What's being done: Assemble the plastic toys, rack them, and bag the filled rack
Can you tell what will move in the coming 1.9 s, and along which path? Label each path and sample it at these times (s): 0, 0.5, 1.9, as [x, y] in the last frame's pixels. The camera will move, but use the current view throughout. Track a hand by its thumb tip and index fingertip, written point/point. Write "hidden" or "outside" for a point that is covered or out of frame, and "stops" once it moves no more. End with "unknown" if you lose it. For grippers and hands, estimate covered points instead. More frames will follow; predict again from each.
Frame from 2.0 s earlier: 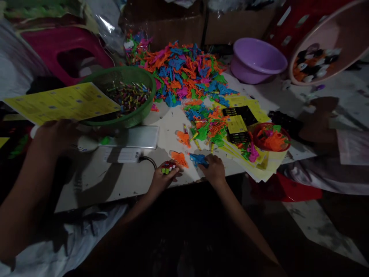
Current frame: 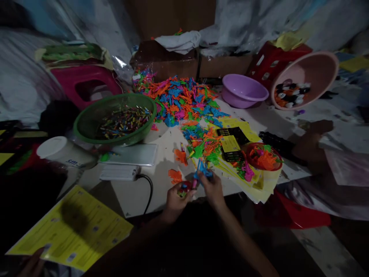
orange plastic toy gun: [175, 176] [177, 192] [208, 190]
bunch of small colorful sticks: [184, 189] [163, 183] [186, 192]
left hand: [193, 190]/[190, 184] [171, 183]/[170, 182] [200, 200]/[195, 194]
right hand: [200, 167]/[201, 171] [179, 205]/[174, 192] [206, 185]/[203, 185]

